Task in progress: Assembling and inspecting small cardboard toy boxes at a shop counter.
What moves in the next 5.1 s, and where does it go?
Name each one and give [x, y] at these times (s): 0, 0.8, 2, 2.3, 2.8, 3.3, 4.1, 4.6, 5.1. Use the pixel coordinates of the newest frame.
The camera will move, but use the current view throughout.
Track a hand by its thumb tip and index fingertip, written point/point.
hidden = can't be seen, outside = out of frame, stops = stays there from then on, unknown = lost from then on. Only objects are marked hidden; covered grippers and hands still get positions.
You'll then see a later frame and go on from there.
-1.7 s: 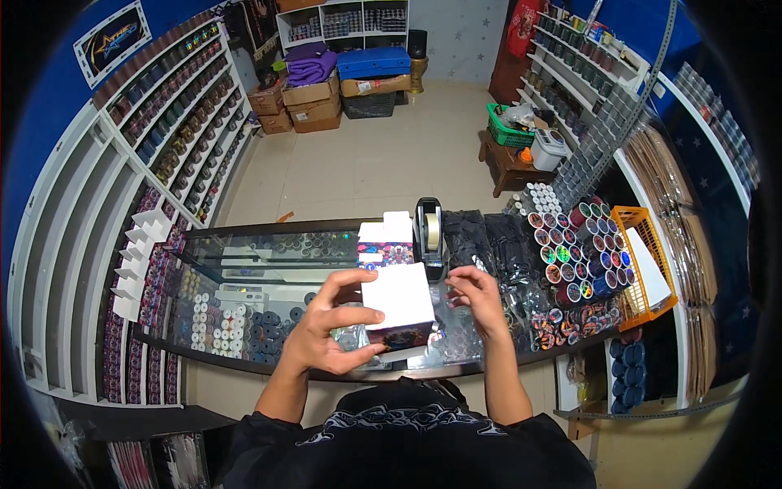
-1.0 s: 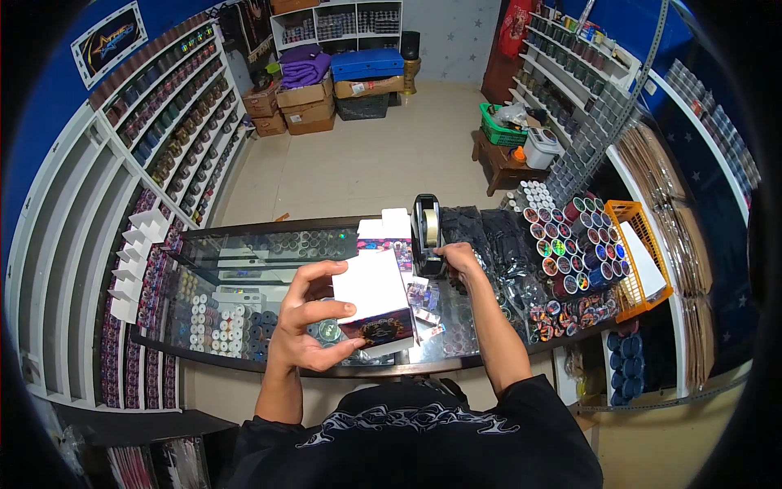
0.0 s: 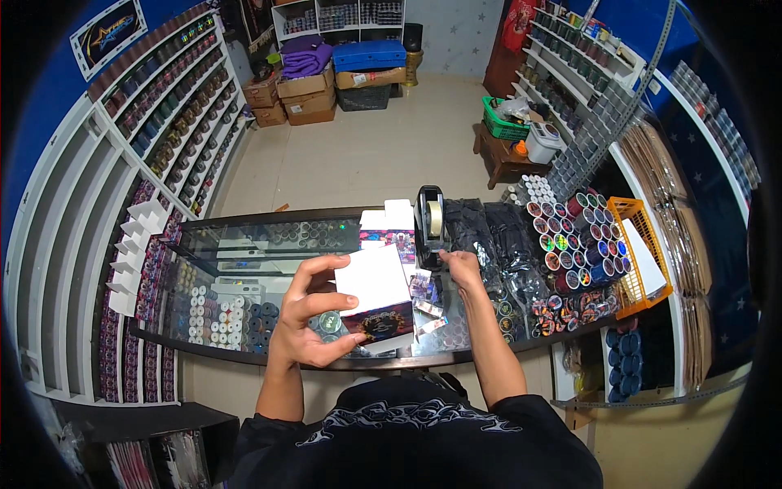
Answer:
colorful printed cardboard box with white flaps: [375, 295] [377, 287] [393, 293] [407, 296] [422, 300] [423, 302] stops
strip of clear tape: [437, 248] [438, 254] [457, 263] [473, 282] [444, 276] [430, 277] [424, 277] hidden hidden
left hand: [363, 337]/[354, 302] [362, 327]/[360, 293] [376, 331]/[379, 298] [387, 333]/[394, 302] [399, 336]/[422, 317] [397, 338]/[423, 323] [397, 334]/[425, 319] [399, 334]/[427, 317] [398, 335]/[427, 307]
right hand: [439, 251]/[441, 260] [438, 257]/[438, 266] [459, 278]/[458, 268] [473, 287]/[488, 224] [453, 288]/[435, 210] [447, 293]/[412, 216] stops

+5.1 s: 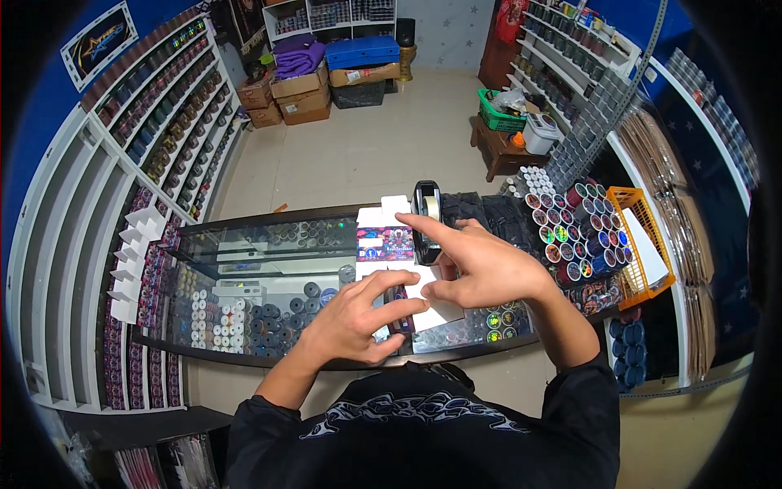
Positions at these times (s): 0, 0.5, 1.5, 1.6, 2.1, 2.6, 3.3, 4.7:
left hand: [396, 334]/[425, 305] [401, 331]/[429, 304] [398, 325]/[416, 290] [402, 328]/[416, 289] [407, 337]/[427, 286] [411, 334]/[422, 289] [410, 340]/[425, 300] [415, 349]/[431, 297]
right hand: [440, 288]/[405, 215] [442, 266]/[421, 222] [451, 280]/[448, 223] [457, 300]/[450, 241] [450, 329]/[439, 292] [456, 327]/[443, 282] [458, 334]/[444, 291] [458, 330]/[451, 285]

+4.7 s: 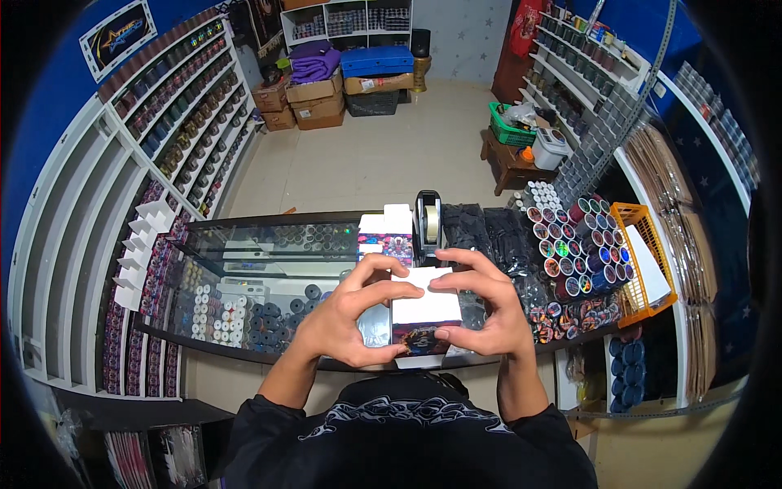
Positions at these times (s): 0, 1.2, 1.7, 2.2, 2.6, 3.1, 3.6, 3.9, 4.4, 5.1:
colorful printed cardboard box with white flaps: [425, 311] [439, 296] [427, 259] [416, 242] [427, 239] [419, 240] stops
left hand: [399, 350]/[417, 300] [386, 315]/[404, 257] [400, 305]/[400, 250] [406, 274]/[388, 237] [400, 272]/[392, 230] [395, 275]/[388, 234] [404, 279]/[389, 230] [399, 274]/[389, 230] [392, 270]/[387, 234] [390, 273]/[387, 235]
right hand: [442, 334]/[437, 290] [467, 284]/[458, 248] [452, 309]/[455, 240] [436, 271]/[450, 237] [443, 261]/[450, 226] [442, 265]/[446, 222] [432, 277]/[453, 214] [433, 278]/[451, 214] [444, 262]/[448, 218] [449, 263]/[447, 227]

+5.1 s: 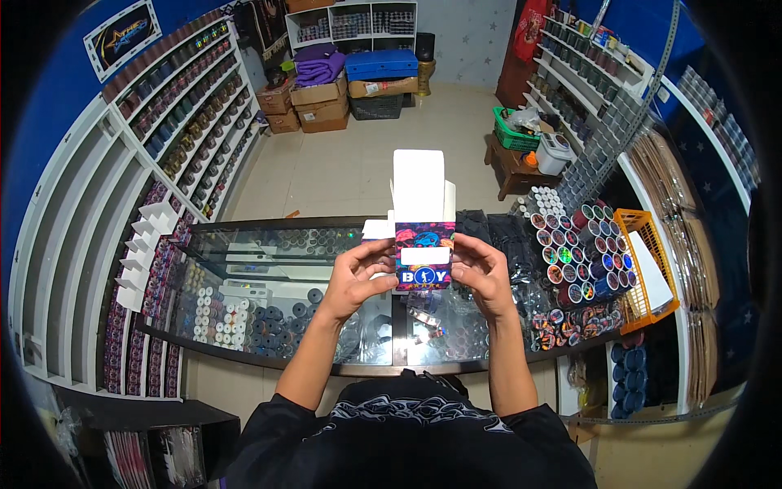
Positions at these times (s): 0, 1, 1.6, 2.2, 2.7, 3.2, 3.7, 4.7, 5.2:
colorful printed cardboard box with white flaps: [424, 247] [428, 255] [426, 258] [410, 265] [389, 268] [376, 275] [386, 270] [382, 273] [309, 257]
left hand: [394, 280]/[392, 242] [382, 276]/[393, 259] [399, 297]/[395, 255] [379, 305]/[378, 256] [356, 307]/[356, 260] [335, 297]/[345, 279] [354, 302]/[358, 265] [357, 305]/[352, 272] [301, 304]/[290, 260]
right hand: [453, 271]/[451, 234] [460, 272]/[450, 233] [447, 280]/[455, 235] [434, 290]/[443, 239] [414, 290]/[423, 245] [404, 301]/[399, 263] [405, 299]/[415, 252] [408, 300]/[409, 264] [314, 292]/[339, 249]

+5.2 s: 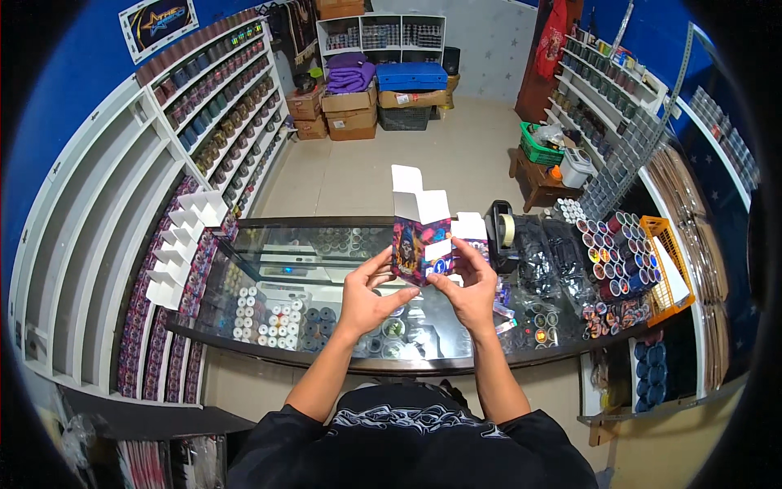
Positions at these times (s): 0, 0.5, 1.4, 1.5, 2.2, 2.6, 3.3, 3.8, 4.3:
colorful printed cardboard box with white flaps: [422, 246] [382, 261] [404, 292] [408, 294] [351, 261] [292, 243] [275, 256] [247, 245] [190, 250]
left hand: [414, 291]/[395, 249] [353, 297]/[358, 258] [376, 320]/[379, 263] [378, 320]/[381, 263] [325, 294]/[333, 274] [272, 277]/[280, 243] [250, 293]/[253, 248] [230, 282]/[230, 265] [180, 278]/[178, 267]
right hand: [429, 279]/[452, 238] [403, 282]/[416, 241] [432, 320]/[434, 260] [432, 322]/[434, 260] [392, 278]/[386, 252] [307, 277]/[334, 231] [282, 295]/[290, 241] [253, 284]/[257, 249] [193, 282]/[198, 254]

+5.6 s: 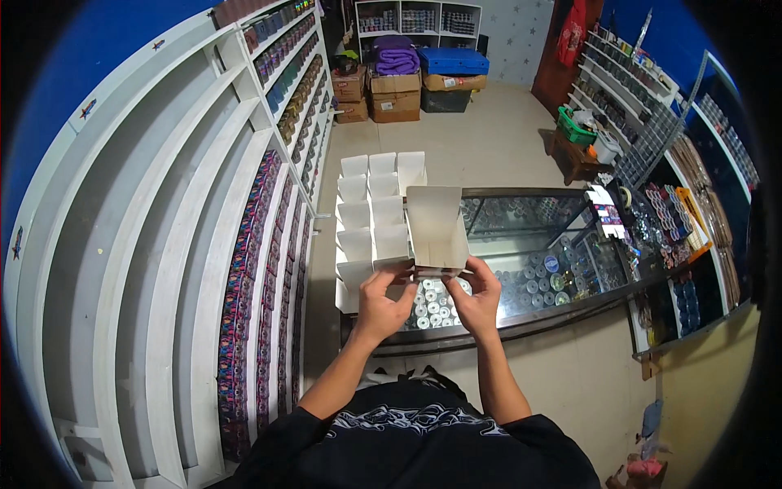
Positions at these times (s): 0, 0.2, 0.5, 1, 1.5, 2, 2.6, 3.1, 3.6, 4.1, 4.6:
colorful printed cardboard box with white flaps: [439, 243] [449, 253] [458, 251] [427, 220] [418, 208] stops
left hand: [413, 284]/[408, 263] [428, 298]/[422, 275] [403, 298]/[397, 277] [325, 288]/[319, 276] [318, 278]/[314, 269] [313, 272]/[311, 263] [314, 270]/[311, 263] [313, 271]/[309, 264] [307, 271]/[304, 265] [340, 281]/[336, 272] [403, 287]/[399, 275]
right hand: [446, 279]/[456, 254] [457, 285]/[463, 269] [461, 281]/[467, 267] [433, 246]/[439, 232] [426, 239]/[432, 221] [425, 235]/[431, 218] [412, 236]/[432, 205] [410, 236]/[426, 205] [438, 244]/[452, 223] [445, 266]/[450, 258] [486, 268]/[489, 257]

